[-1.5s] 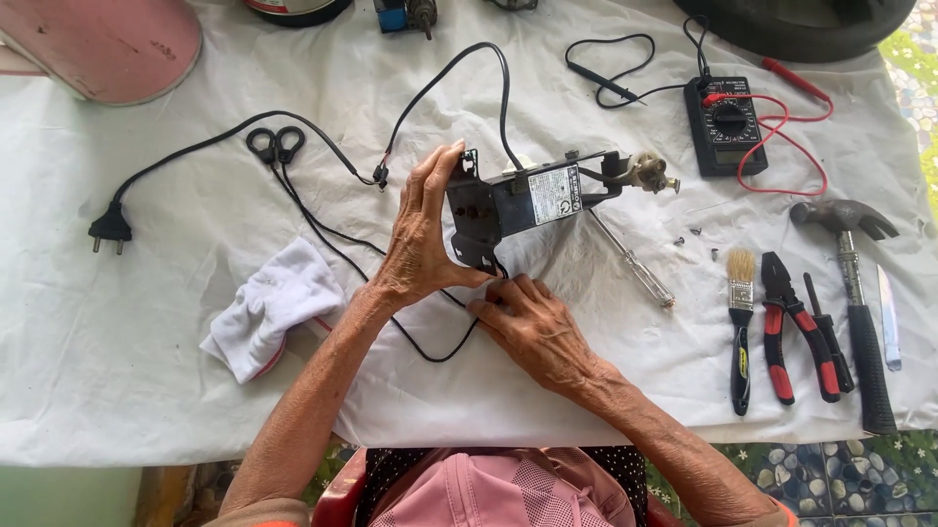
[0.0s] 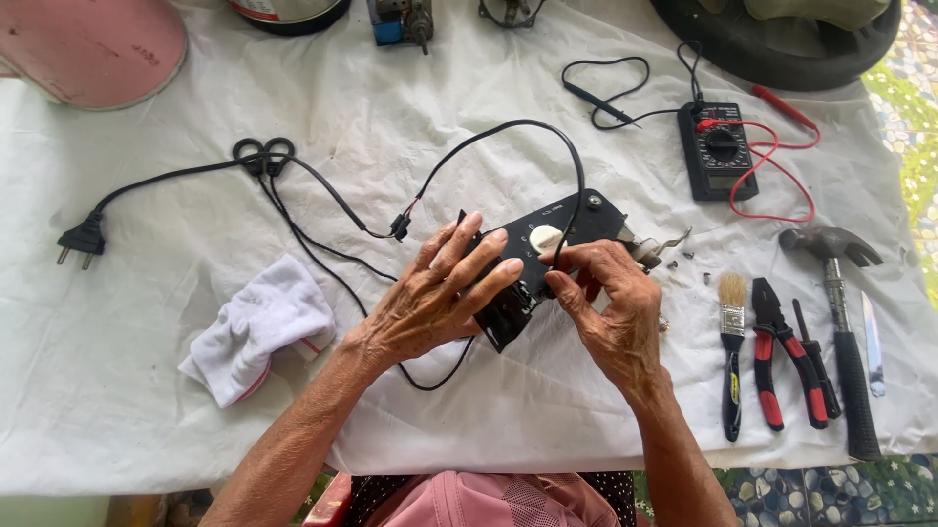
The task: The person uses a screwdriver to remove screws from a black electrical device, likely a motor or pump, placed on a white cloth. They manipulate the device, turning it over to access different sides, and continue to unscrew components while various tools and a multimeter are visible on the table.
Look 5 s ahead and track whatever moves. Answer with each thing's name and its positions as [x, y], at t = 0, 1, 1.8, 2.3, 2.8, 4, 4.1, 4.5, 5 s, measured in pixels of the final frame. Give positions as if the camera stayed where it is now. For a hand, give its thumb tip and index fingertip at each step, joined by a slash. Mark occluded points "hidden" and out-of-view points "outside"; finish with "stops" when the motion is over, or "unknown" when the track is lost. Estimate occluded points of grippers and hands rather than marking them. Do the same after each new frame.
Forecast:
black motor unit with white knob: [550, 252] [533, 266] [516, 223] [516, 219] [520, 218] [538, 217] stops
black power cord with plug: [400, 225] [371, 246] [309, 172] [86, 267] [165, 338] [229, 350] stops
left hand: [495, 293]/[520, 265] [485, 331]/[460, 202] [326, 181]/[316, 142] [49, 271]/[64, 266] [155, 343]/[164, 330] [466, 290]/[476, 251] [458, 268]/[476, 256] [493, 240]/[526, 231] [581, 323]/[594, 325]
right hand: [547, 270]/[548, 253] [570, 302]/[518, 232] [545, 266]/[510, 177] [526, 259]/[514, 171] [533, 258]/[521, 171] [521, 281]/[508, 261] [541, 290]/[530, 268] [586, 346]/[582, 327] [633, 323]/[628, 303]

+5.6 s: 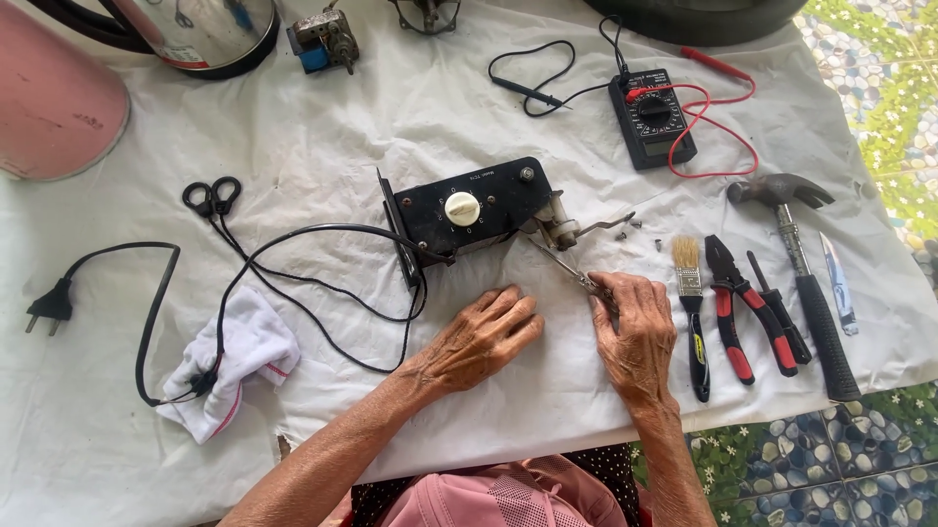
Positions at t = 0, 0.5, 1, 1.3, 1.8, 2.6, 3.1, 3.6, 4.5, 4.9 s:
black motor unit with white knob: [467, 212] [467, 212] [467, 212] [467, 212] [467, 212] [472, 224] [476, 211] [462, 179] [388, 227] [344, 218]
left hand: [530, 321]/[530, 323] [529, 320]/[525, 323] [534, 324]/[531, 327] [530, 327]/[531, 329] [528, 330]/[530, 331] [426, 227]/[412, 208] [439, 331]/[449, 320] [429, 443]/[421, 381] [408, 267]/[388, 221] [398, 271]/[333, 189]
right hand: [597, 294]/[593, 275] [590, 293]/[590, 274] [592, 292]/[594, 276] [592, 296]/[595, 280] [590, 297]/[593, 283] [550, 317]/[539, 299] [532, 214]/[528, 234] [531, 149]/[529, 183] [406, 194]/[393, 128] [415, 303]/[459, 191]

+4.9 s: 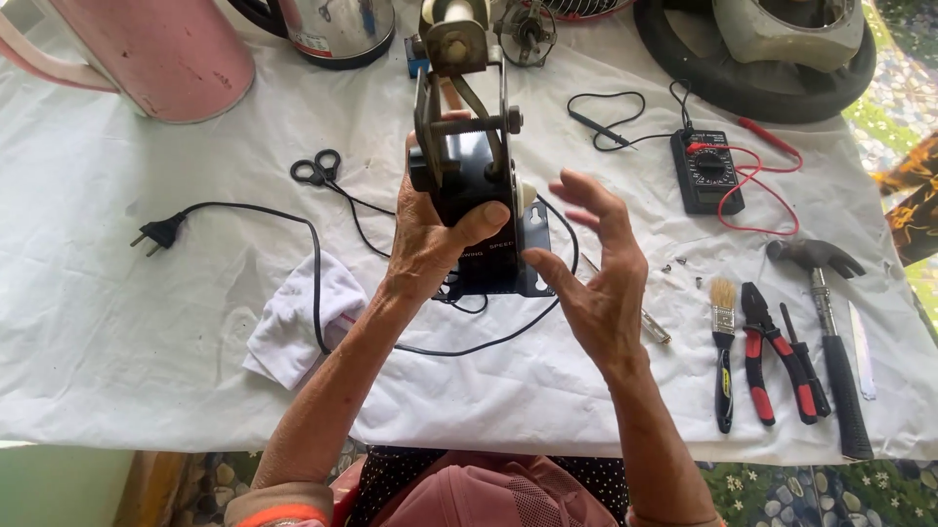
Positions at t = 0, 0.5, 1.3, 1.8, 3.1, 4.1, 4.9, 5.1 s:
black motor unit with white knob: [469, 176] [428, 179] [403, 197] [412, 189] [419, 197] [575, 256] [578, 204] [556, 207]
white rag with pink trim: [302, 318] [302, 318] [302, 318] [302, 318] [302, 318] [302, 318] [302, 318] [270, 345]
left hand: [525, 212]/[478, 145] [490, 199]/[398, 147] [419, 229]/[353, 190] [431, 210]/[384, 145] [476, 230]/[382, 171] [565, 277]/[649, 196] [356, 348]/[382, 283] [285, 311]/[312, 291]
right hand: [518, 250]/[570, 169] [492, 245]/[503, 243] [483, 344]/[474, 354] [479, 331]/[469, 336] [455, 314]/[447, 311] [563, 302]/[574, 212] [588, 210]/[593, 183] [572, 202]/[566, 210]

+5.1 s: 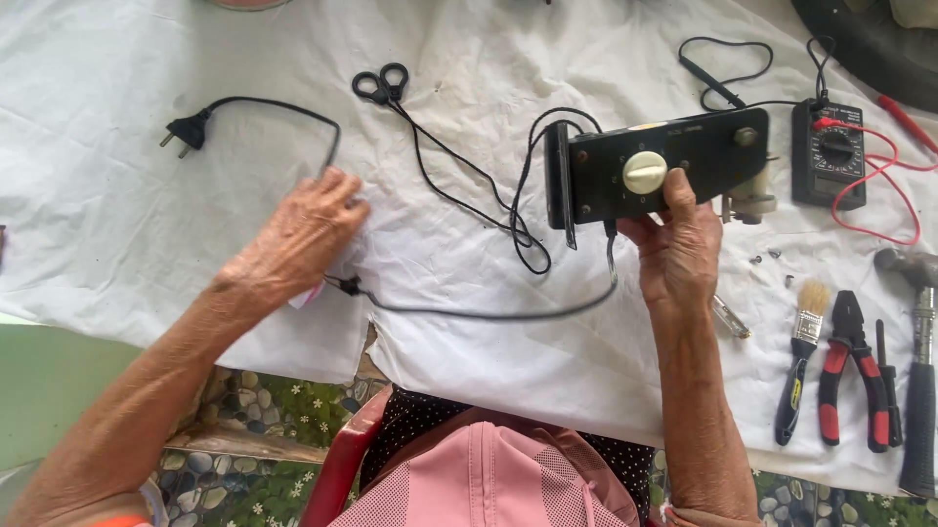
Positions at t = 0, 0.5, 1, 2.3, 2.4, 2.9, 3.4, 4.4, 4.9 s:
black motor unit with white knob: [660, 168] [629, 150] [622, 154] [628, 173] [628, 173] [633, 170] [612, 174] [593, 181] [593, 179]
black power cord with plug: [349, 285] [275, 201] [338, 188] stops
white rag with pink trim: [311, 271] [224, 162] [214, 154] [223, 221] stops
clear-handled tester screwdriver: [724, 313] [724, 313] [724, 313] [724, 313] [724, 313] [724, 313] [823, 274] hidden hidden
left hand: [327, 236]/[357, 220] [219, 148]/[242, 146] [246, 203]/[205, 161] [232, 178]/[184, 137] [258, 189]/[227, 151] [562, 240]/[546, 112] [533, 223]/[550, 104] [543, 232]/[537, 108] [541, 236]/[536, 112]
right hand: [681, 165]/[668, 174] [649, 159]/[627, 164] [649, 184]/[637, 172] [693, 267]/[670, 232] [737, 282]/[724, 240] [745, 296]/[757, 269] [758, 299]/[773, 284] [680, 173]/[667, 165] [686, 181]/[675, 172]

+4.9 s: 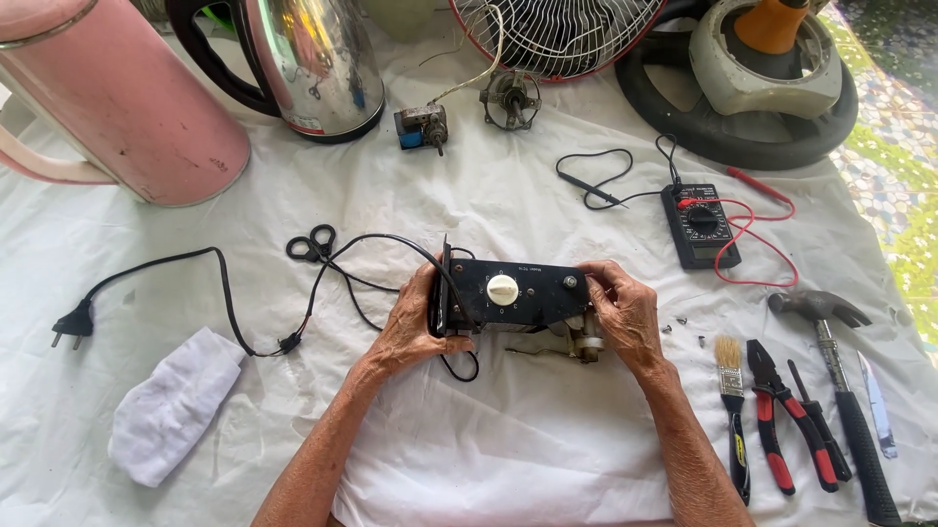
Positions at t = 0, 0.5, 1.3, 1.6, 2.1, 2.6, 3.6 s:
black-handled paintbrush: [733, 408] [733, 408] [733, 408] [733, 408] [733, 408] [733, 408] [627, 291]
right hand: [587, 276]/[576, 272] [613, 266]/[605, 261] [626, 262]/[631, 262] [591, 275]/[599, 274] [615, 277]/[617, 276] [726, 346]/[731, 343] [666, 330]/[664, 302]

